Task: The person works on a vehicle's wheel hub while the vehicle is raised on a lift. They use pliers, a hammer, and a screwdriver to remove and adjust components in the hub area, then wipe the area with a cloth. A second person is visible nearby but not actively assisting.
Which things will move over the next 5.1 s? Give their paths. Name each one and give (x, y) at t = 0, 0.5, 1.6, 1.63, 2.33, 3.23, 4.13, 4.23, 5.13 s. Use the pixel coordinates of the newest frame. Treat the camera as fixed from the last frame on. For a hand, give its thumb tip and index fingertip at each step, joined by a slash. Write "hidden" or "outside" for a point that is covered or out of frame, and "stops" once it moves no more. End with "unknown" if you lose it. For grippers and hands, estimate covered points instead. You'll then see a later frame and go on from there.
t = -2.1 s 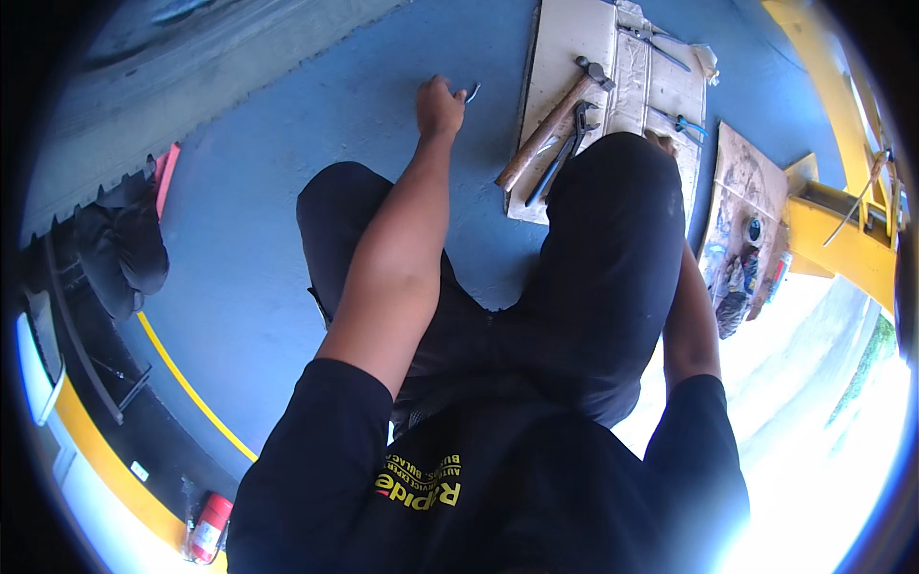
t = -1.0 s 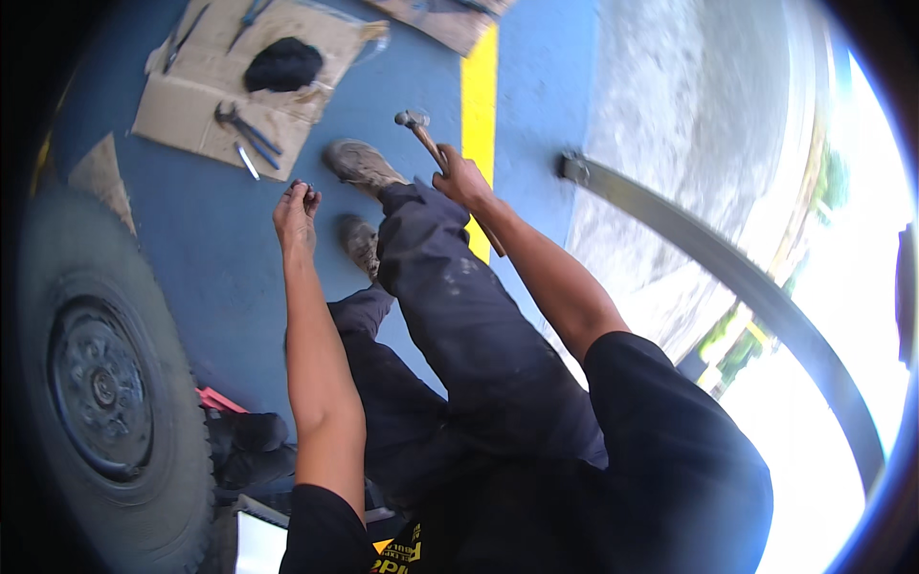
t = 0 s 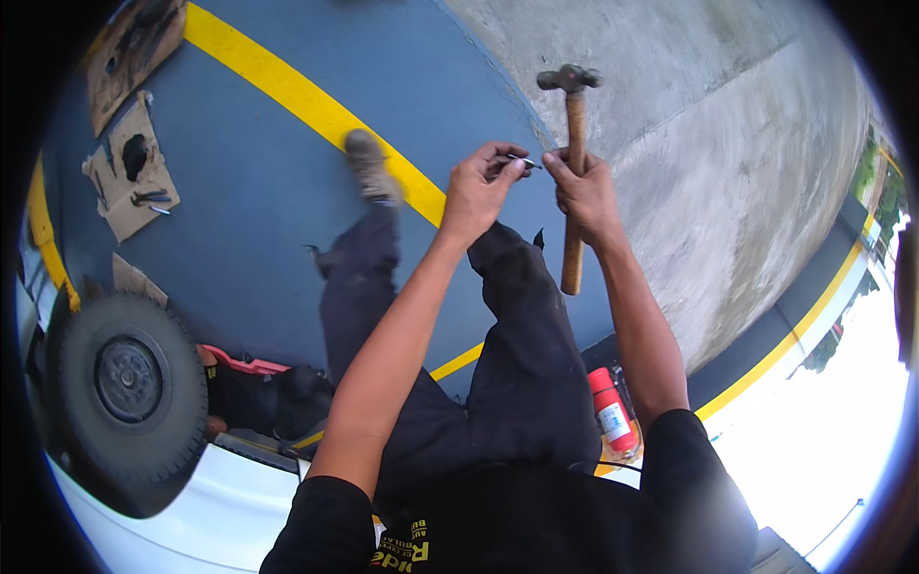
wooden-handled ball-peen hammer: (576, 165) (673, 278) (825, 371) (820, 372) (825, 196) outside outside stops
small metal cotter pin: (526, 161) (414, 376) hidden hidden outside outside stops
left hand: (517, 161)/(519, 153) (402, 377)/(405, 368) (840, 341)/(841, 332) (837, 340)/(838, 332) outside outside stops
right hand: (543, 157)/(546, 163) (659, 295)/(654, 296) (818, 393)/(812, 385) (813, 394)/(807, 388) (822, 199)/(816, 185) outside outside stops

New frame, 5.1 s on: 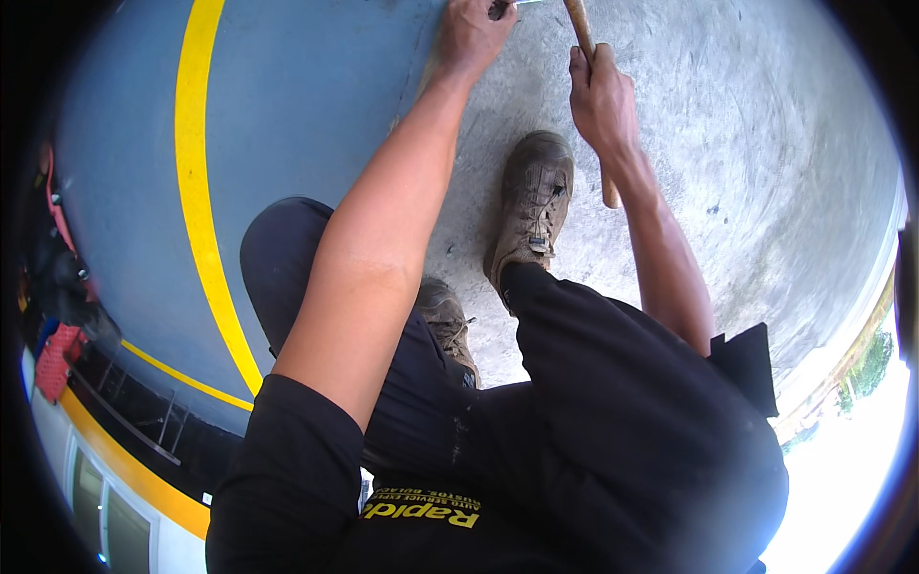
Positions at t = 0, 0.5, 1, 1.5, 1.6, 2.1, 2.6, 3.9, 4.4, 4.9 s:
wooden-handled ball-peen hammer: (593, 69) (588, 70) (589, 72) (594, 75) (600, 86) (601, 96) (591, 80) (595, 63) (594, 69) (605, 91)
right hand: (572, 53)/(586, 72) (568, 53)/(583, 70) (572, 58)/(584, 77) (576, 52)/(589, 71) (583, 64)/(592, 84) (584, 74)/(594, 96) (572, 57)/(583, 76) (574, 47)/(588, 64) (574, 53)/(585, 69) (589, 67)/(598, 87)

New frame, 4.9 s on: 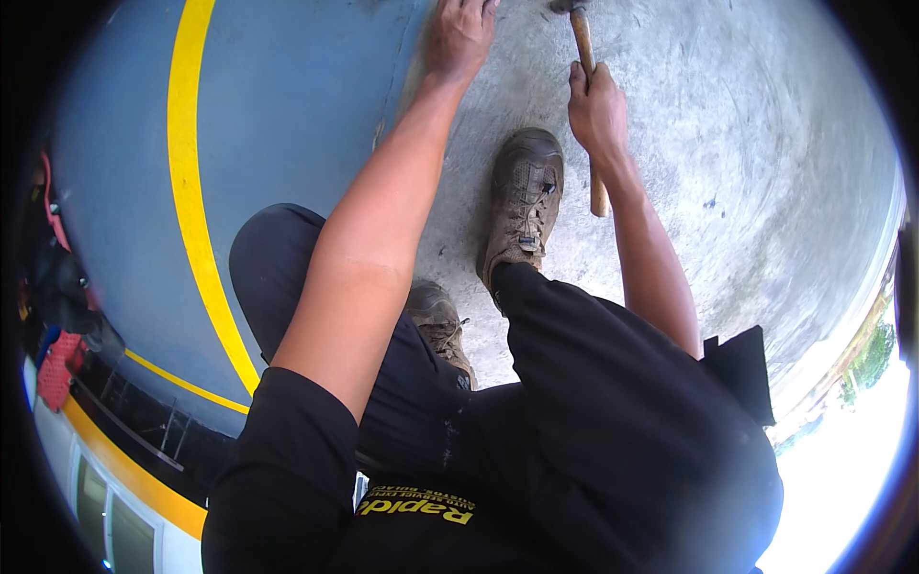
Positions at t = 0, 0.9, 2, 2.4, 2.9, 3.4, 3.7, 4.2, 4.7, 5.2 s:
wooden-handled ball-peen hammer: (590, 86) (570, 64) (569, 64) (582, 56) (602, 86) (602, 86) (594, 90) (573, 74) (578, 69) (581, 73)
right hand: (572, 63)/(583, 82) (547, 48)/(562, 63) (552, 45)/(570, 63) (560, 38)/(575, 57) (587, 63)/(595, 84) (586, 61)/(596, 82) (573, 66)/(584, 86) (549, 59)/(565, 77) (558, 51)/(571, 69) (559, 58)/(572, 76)

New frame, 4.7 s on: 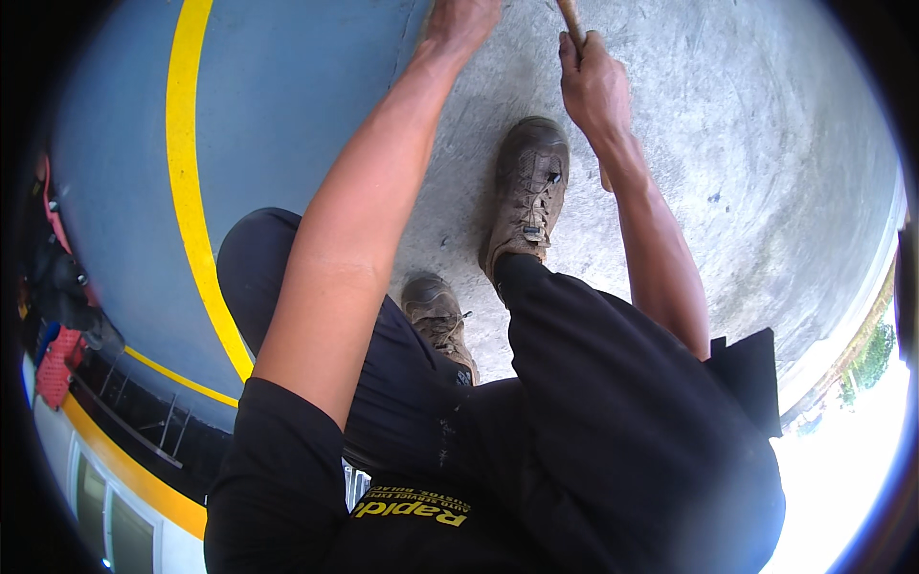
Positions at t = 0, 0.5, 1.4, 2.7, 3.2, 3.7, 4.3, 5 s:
wooden-handled ball-peen hammer: (583, 57) (586, 62) (591, 69) (587, 71) (582, 71) (583, 74) (594, 83) (583, 84)
left hand: outside outside outside outside outside outside outside (490, 6)/(495, 0)
right hand: (563, 39)/(576, 58) (564, 47)/(577, 65) (569, 44)/(583, 73) (563, 46)/(579, 76) (566, 54)/(576, 77) (564, 57)/(575, 75) (575, 59)/(585, 84) (564, 66)/(575, 88)

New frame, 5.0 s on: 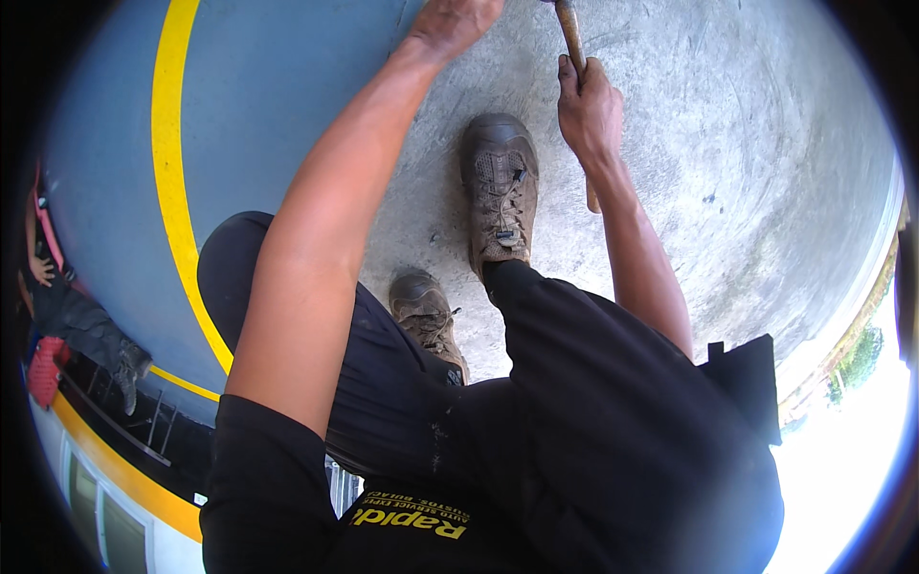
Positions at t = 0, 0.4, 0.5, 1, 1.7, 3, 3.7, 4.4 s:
wooden-handled ball-peen hammer: (582, 80) (584, 75) (581, 70) (576, 62) (586, 57) (577, 51) (619, 116) hidden
left hand: outside outside outside outside outside outside (453, 70)/(438, 67) unknown
right hand: (563, 60)/(573, 83) (564, 52)/(573, 77) (561, 51)/(572, 75) (556, 43)/(572, 63) (564, 37)/(578, 62) (553, 33)/(567, 58) (610, 130)/(623, 121) unknown

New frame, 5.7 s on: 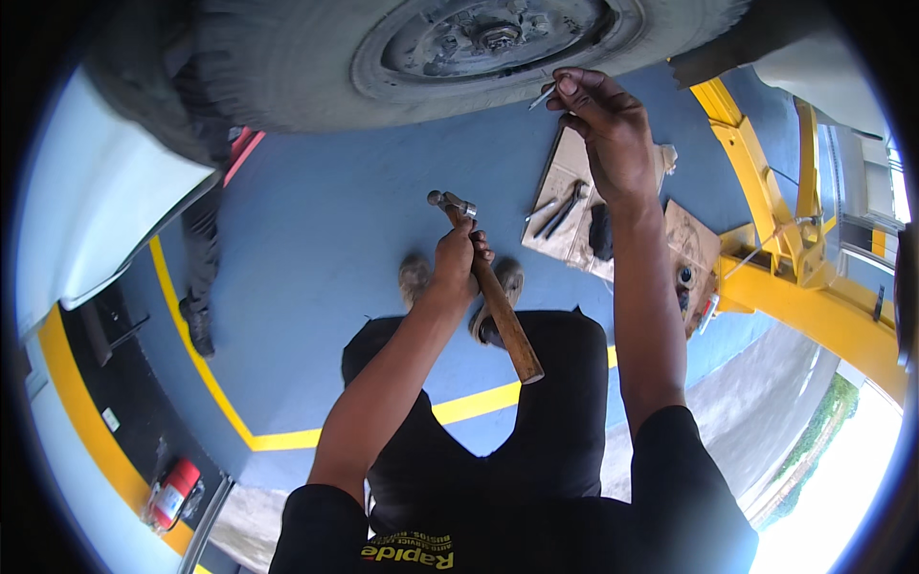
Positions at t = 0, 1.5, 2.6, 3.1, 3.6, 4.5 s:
wooden-handled ball-peen hammer: (487, 280) (509, 149) (513, 151) (537, 160) (552, 108) (589, 206)
small metal cotter pin: (544, 96) (511, 37) (502, 37) (495, 38) (495, 38) hidden
left hand: (467, 221)/(473, 227) (495, 142)/(498, 136) (500, 133)/(507, 130) (545, 173)/(550, 163) (506, 168)/(511, 143) (488, 143)/(487, 137)
right hand: (568, 89)/(560, 79) (522, 30)/(527, 29) (528, 42)/(526, 29) (543, 127)/(542, 123) (543, 76)/(552, 68) (583, 190)/(590, 200)

